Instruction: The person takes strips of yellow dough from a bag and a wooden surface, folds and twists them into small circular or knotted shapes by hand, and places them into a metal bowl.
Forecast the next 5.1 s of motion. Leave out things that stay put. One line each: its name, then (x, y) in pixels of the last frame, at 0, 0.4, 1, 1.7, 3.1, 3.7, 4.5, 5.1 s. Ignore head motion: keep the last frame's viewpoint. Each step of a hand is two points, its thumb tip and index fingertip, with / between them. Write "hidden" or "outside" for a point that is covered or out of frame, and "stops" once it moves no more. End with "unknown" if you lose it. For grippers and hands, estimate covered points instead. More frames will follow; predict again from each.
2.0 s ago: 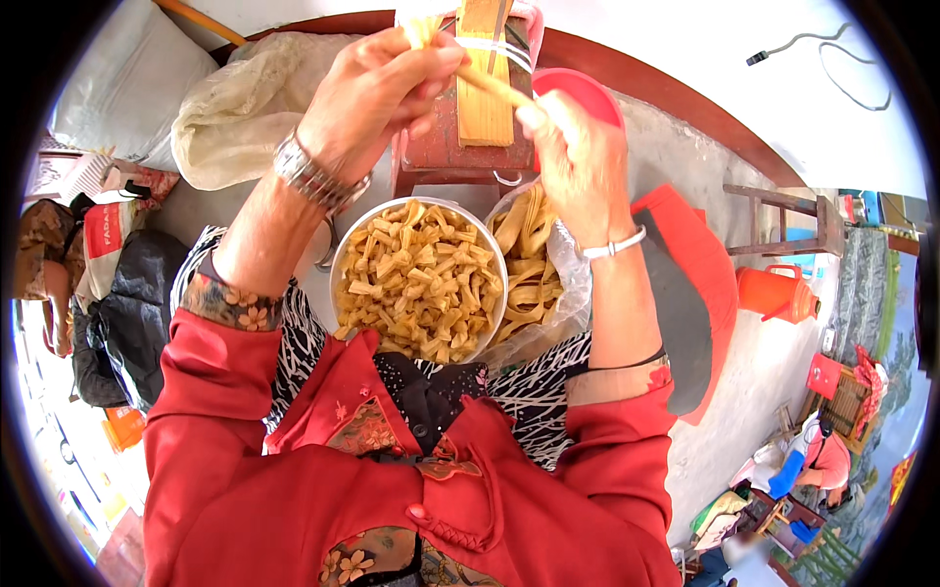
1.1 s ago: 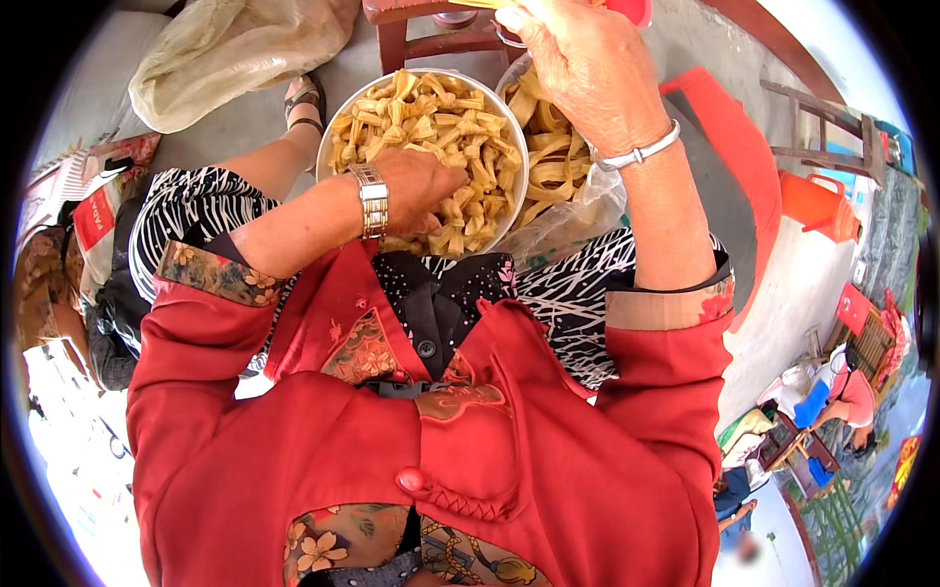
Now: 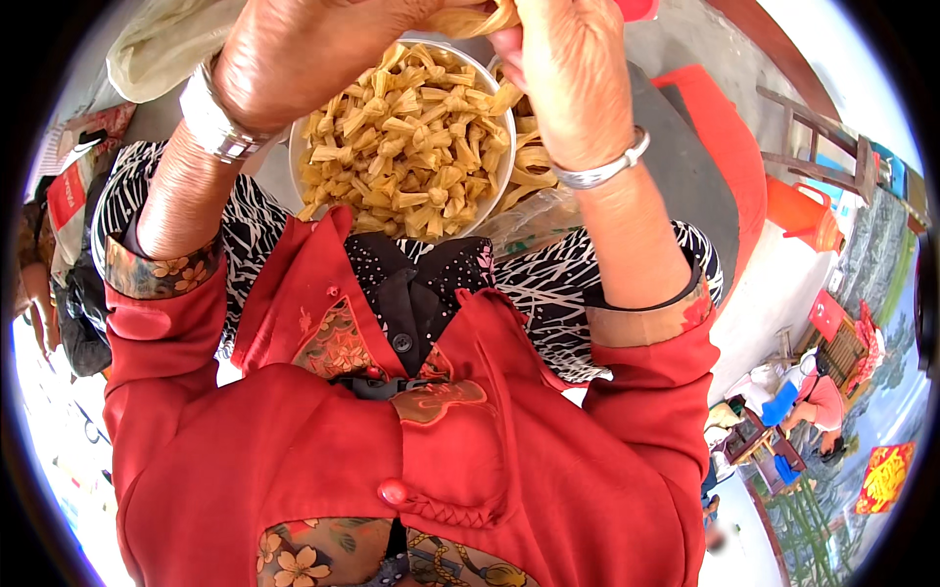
long yellow dough strip: (473, 19) (456, 8) outside outside outside outside (462, 48) (471, 57)
left hand: outside outside (530, 19)/outside outside unknown
right hand: outside/(492, 6) outside/(485, 1) outside outside outside outside (333, 177)/(357, 155) (484, 19)/(477, 8)

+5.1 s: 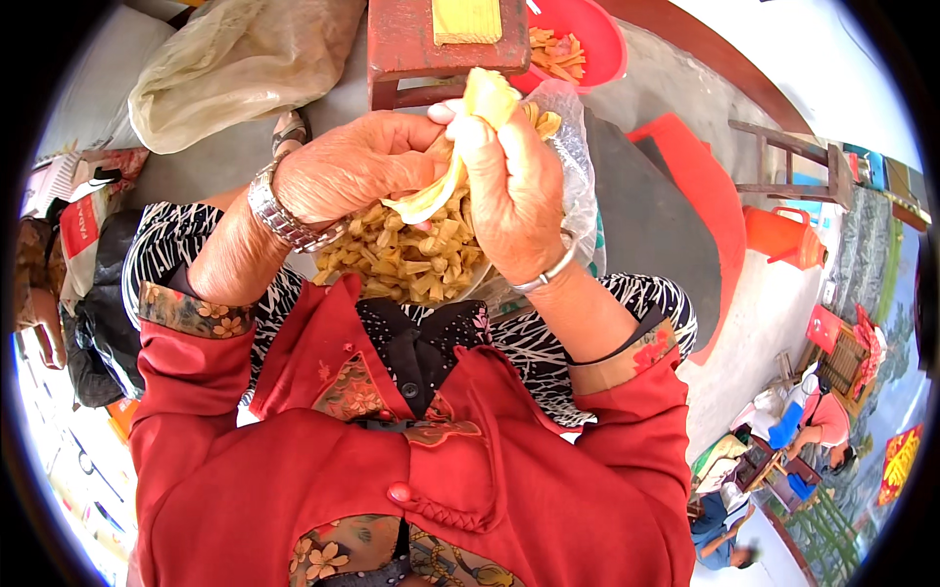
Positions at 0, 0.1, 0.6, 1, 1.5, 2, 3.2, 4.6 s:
long yellow dough strip: (458, 154) (441, 150) (446, 154) (376, 230) (338, 365) (372, 312) (371, 313) (355, 359)
left hand: (458, 161)/(460, 182) (436, 162)/(432, 160) (425, 147)/(437, 122) (354, 203)/(390, 150) (324, 425)/(345, 288) (335, 325)/(412, 273) (356, 295)/(360, 290) (353, 359)/(398, 353)
right hand: (467, 122)/(462, 110) (456, 111)/(451, 120) (451, 124)/(443, 160) (398, 213)/(427, 177) (403, 382)/(382, 338) (418, 315)/(410, 256) (405, 339)/(428, 331) (402, 336)/(369, 316)

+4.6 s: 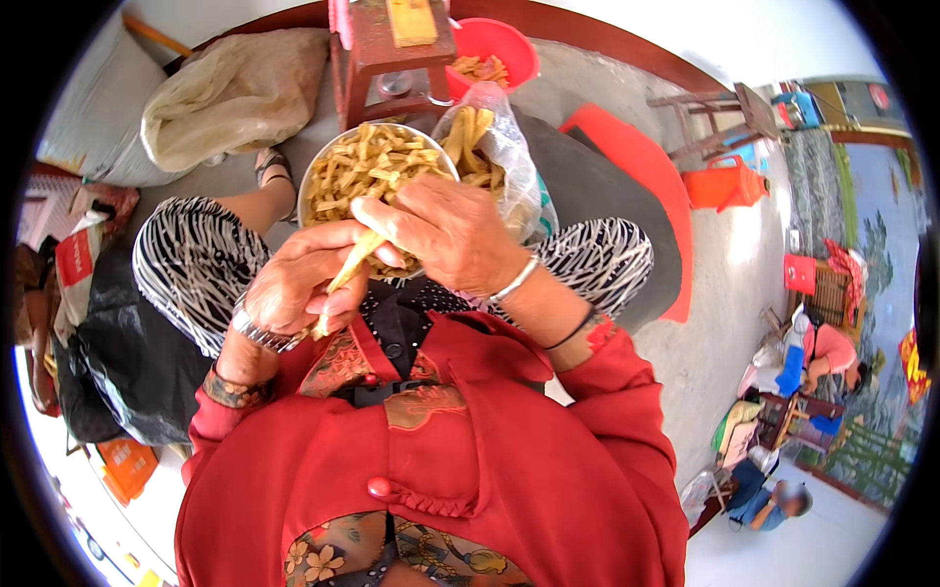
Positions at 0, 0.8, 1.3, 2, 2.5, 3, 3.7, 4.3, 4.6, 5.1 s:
long yellow dough strip: (357, 257) (397, 232) (382, 219) (401, 214) (394, 235) (397, 240) (404, 237) (390, 230) (399, 242) (403, 257)
left hand: (356, 254)/(392, 254) (394, 237)/(404, 230) (381, 202)/(387, 204) (393, 215)/(395, 209) (396, 235)/(399, 223) (399, 254)/(398, 235) (402, 260)/(397, 230) (387, 244)/(380, 222) (393, 246)/(389, 234) (404, 258)/(400, 240)
right hand: (395, 237)/(371, 204) (394, 234)/(389, 220) (389, 228)/(397, 234) (411, 226)/(416, 215) (411, 234)/(406, 217) (409, 243)/(410, 219) (406, 234)/(413, 225) (401, 239)/(410, 227) (410, 227)/(407, 227) (415, 244)/(411, 249)

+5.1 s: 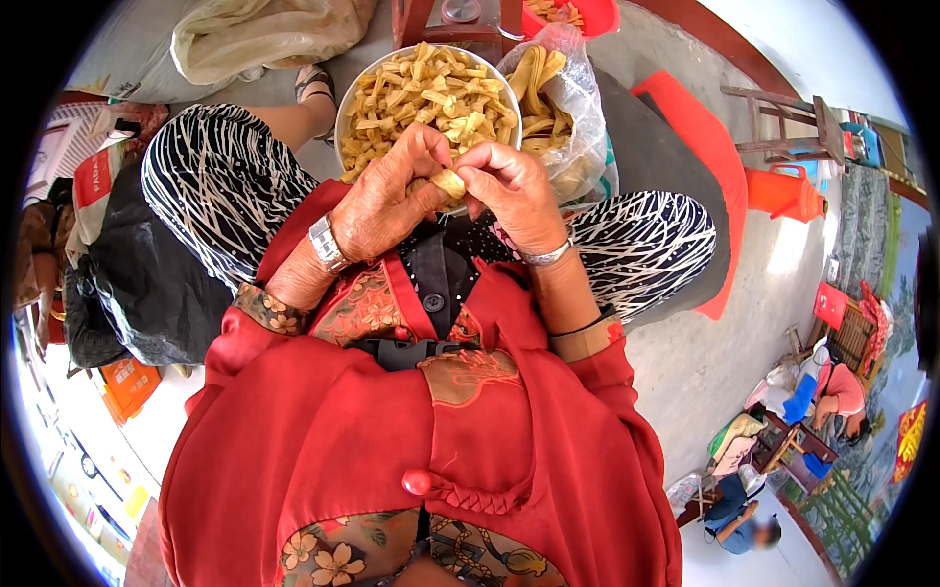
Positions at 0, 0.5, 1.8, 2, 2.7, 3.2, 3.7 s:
long yellow dough strip: (448, 183) (469, 174) (475, 167) (459, 169) (459, 173) (462, 131) outside
left hand: (449, 184)/(447, 164) (448, 185)/(458, 173) (441, 168)/(452, 134) (433, 161)/(444, 131) (421, 174)/(429, 153) (428, 127)/(429, 126) outside
right hand: (463, 171)/(458, 177) (489, 153)/(482, 155) (515, 145)/(460, 158) (473, 153)/(445, 167) (474, 165)/(476, 164) (476, 123)/(469, 124) outside

